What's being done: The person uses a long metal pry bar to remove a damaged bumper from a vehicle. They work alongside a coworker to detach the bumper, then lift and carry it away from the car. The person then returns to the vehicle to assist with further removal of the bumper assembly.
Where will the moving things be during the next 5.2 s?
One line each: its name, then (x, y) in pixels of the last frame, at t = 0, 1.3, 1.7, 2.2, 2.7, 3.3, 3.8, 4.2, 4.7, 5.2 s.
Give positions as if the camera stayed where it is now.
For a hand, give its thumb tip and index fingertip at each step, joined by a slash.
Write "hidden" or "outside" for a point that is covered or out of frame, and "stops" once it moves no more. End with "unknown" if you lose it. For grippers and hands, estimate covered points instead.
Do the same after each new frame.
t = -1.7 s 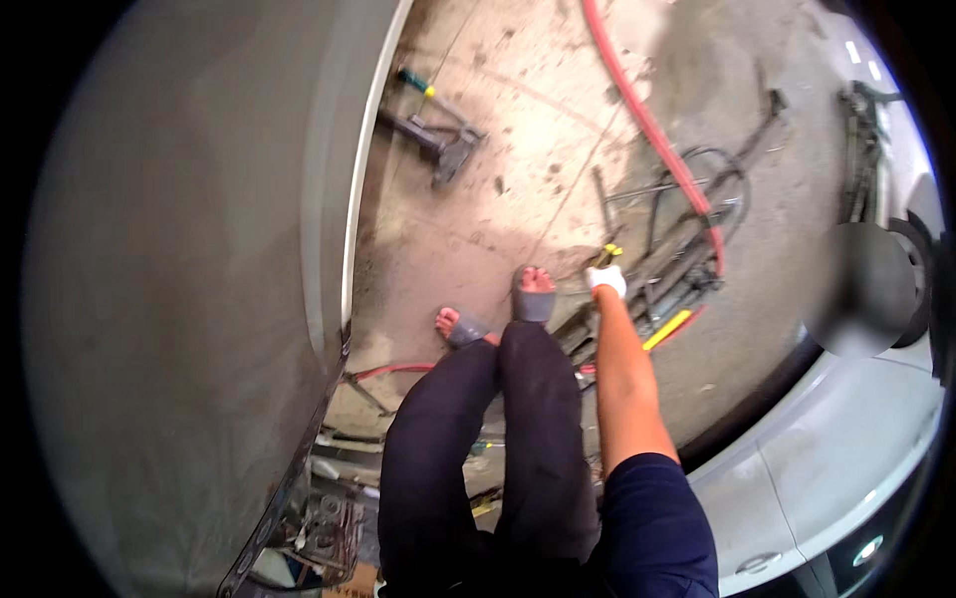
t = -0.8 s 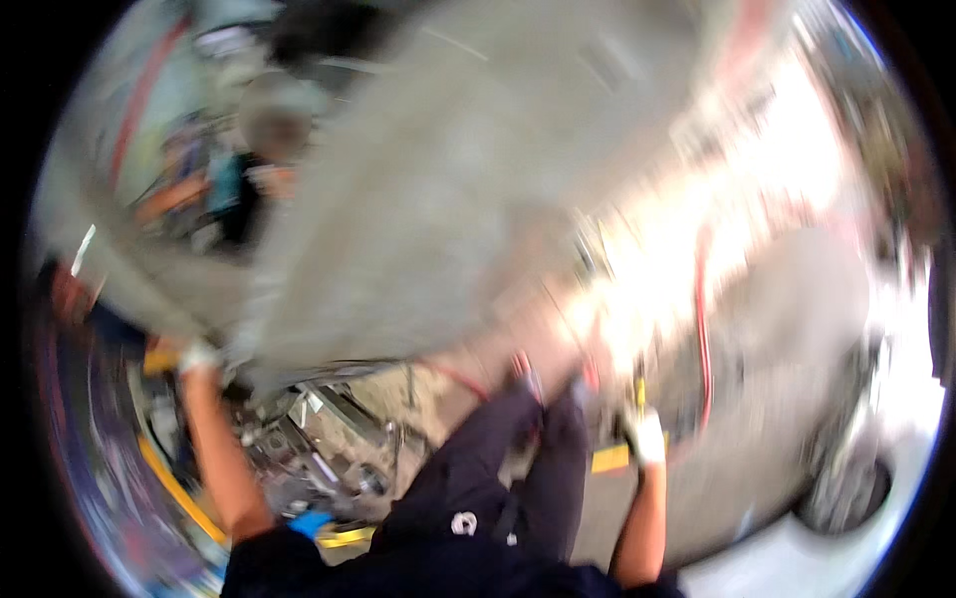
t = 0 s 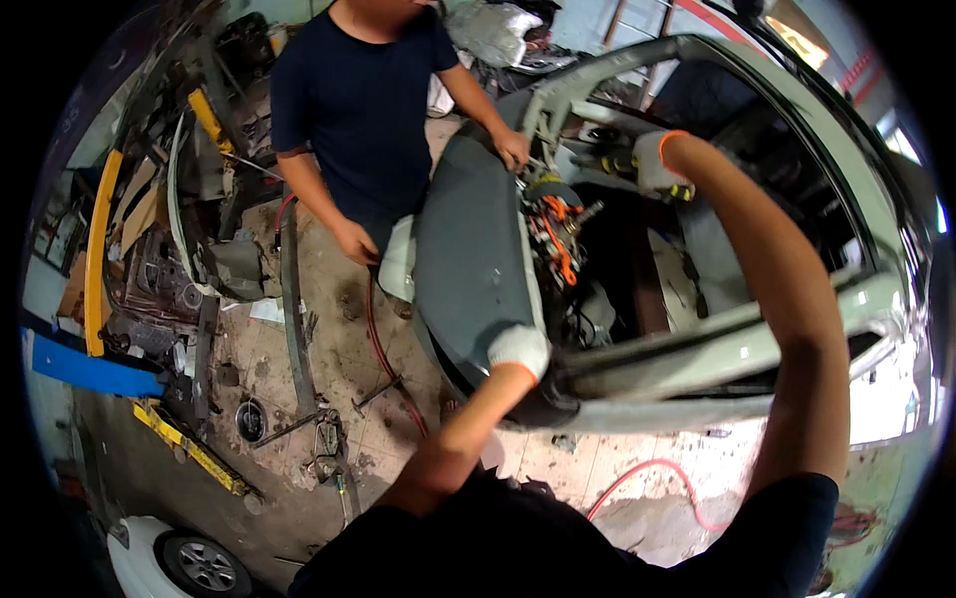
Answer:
yellow-handled locking pliers: (615, 164) (537, 169) (534, 166) (532, 168) (534, 169) stops
left hand: (540, 343)/(530, 349) (552, 370)/(534, 391) (554, 367)/(536, 390) (552, 369)/(534, 391) (552, 371)/(535, 390) (551, 368)/(539, 386) (547, 374)/(540, 386) (557, 371)/(546, 387) stops
right hand: (645, 195)/(659, 183) (556, 177)/(568, 170) (563, 176)/(570, 168) (567, 176)/(571, 168) (569, 176)/(573, 168) (566, 178)/(574, 170) (569, 177)/(578, 173) (570, 178)/(576, 172) stops

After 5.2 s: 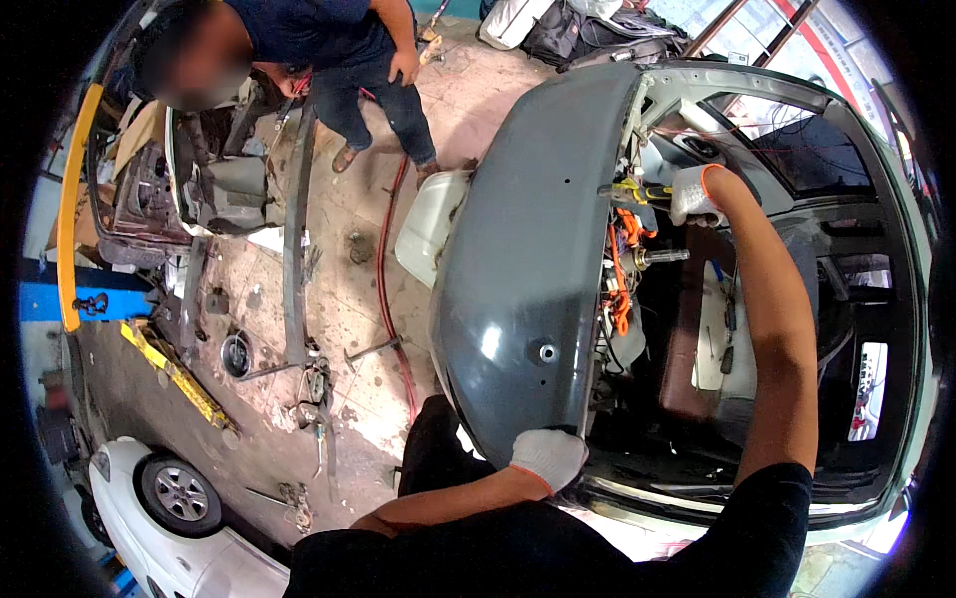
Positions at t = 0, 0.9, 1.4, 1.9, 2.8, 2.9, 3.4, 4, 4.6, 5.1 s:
yellow-handled locking pliers: (642, 191) (630, 187) (624, 183) (626, 183) (630, 186) (624, 185) stops
left hand: (584, 450)/(562, 458) (574, 439)/(539, 451) (567, 441)/(531, 449) (569, 440)/(532, 449) (568, 440)/(531, 451) (567, 440)/(531, 449) (569, 435)/(537, 448) stops
right hand: (682, 224)/(691, 219) (671, 213)/(680, 211) (667, 203)/(674, 200) (670, 204)/(676, 202) (672, 212)/(675, 196) (668, 211)/(671, 196) (668, 207)/(676, 205) (624, 174)/(636, 158) (633, 152)/(634, 139) (632, 157)/(645, 155)

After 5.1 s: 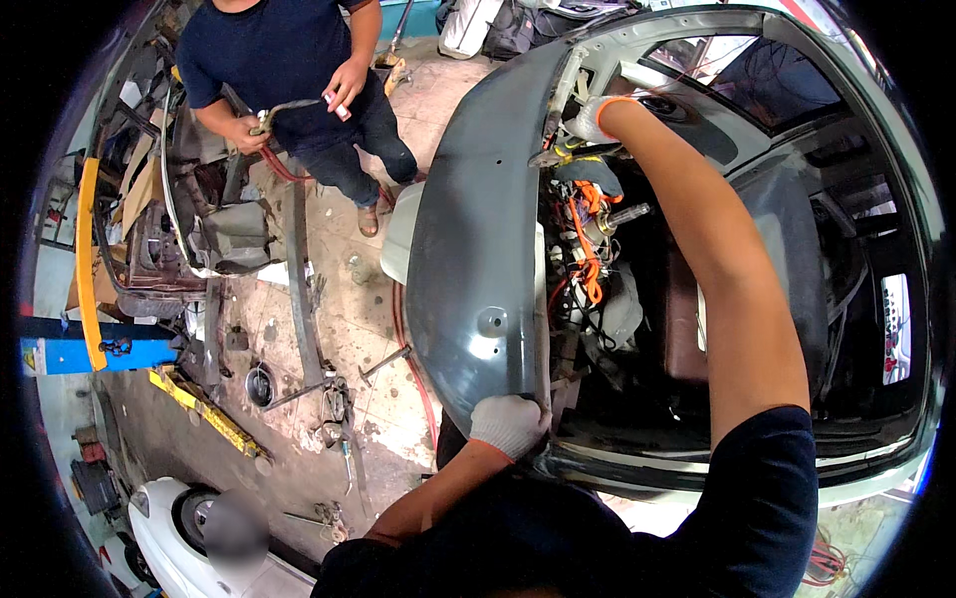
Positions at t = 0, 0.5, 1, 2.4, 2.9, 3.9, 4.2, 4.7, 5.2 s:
right hand: (564, 126)/(583, 122) (592, 132)/(591, 132) (591, 133)/(589, 136) (597, 144)/(597, 144) (597, 142)/(597, 145) (569, 125)/(595, 125) (573, 128)/(597, 127) stops

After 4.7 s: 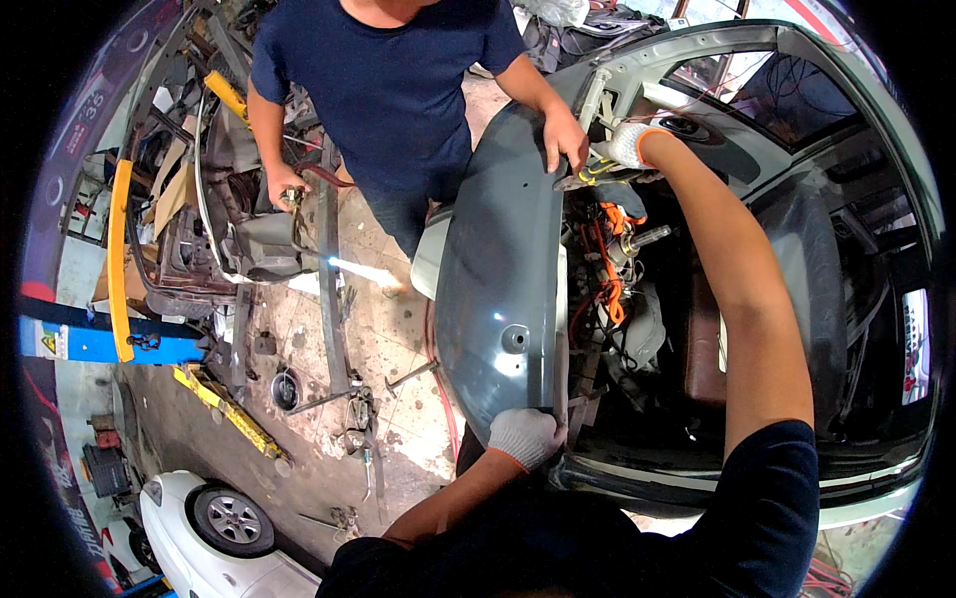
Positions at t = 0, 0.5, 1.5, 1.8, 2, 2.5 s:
yellow-handled locking pliers: (589, 175) (585, 174) (615, 170) stops
dark gray car hood panel: (499, 259) (496, 260) (503, 258) (487, 259) (507, 270) (491, 282)
left hand: (566, 423)/(534, 439) (566, 424)/(534, 438) (564, 426)/(532, 439) (558, 417)/(534, 428) (557, 402)/(531, 409) (523, 379)/(506, 381)
right hand: (597, 153)/(620, 151) (594, 151)/(621, 155) (734, 150)/(748, 99) unknown

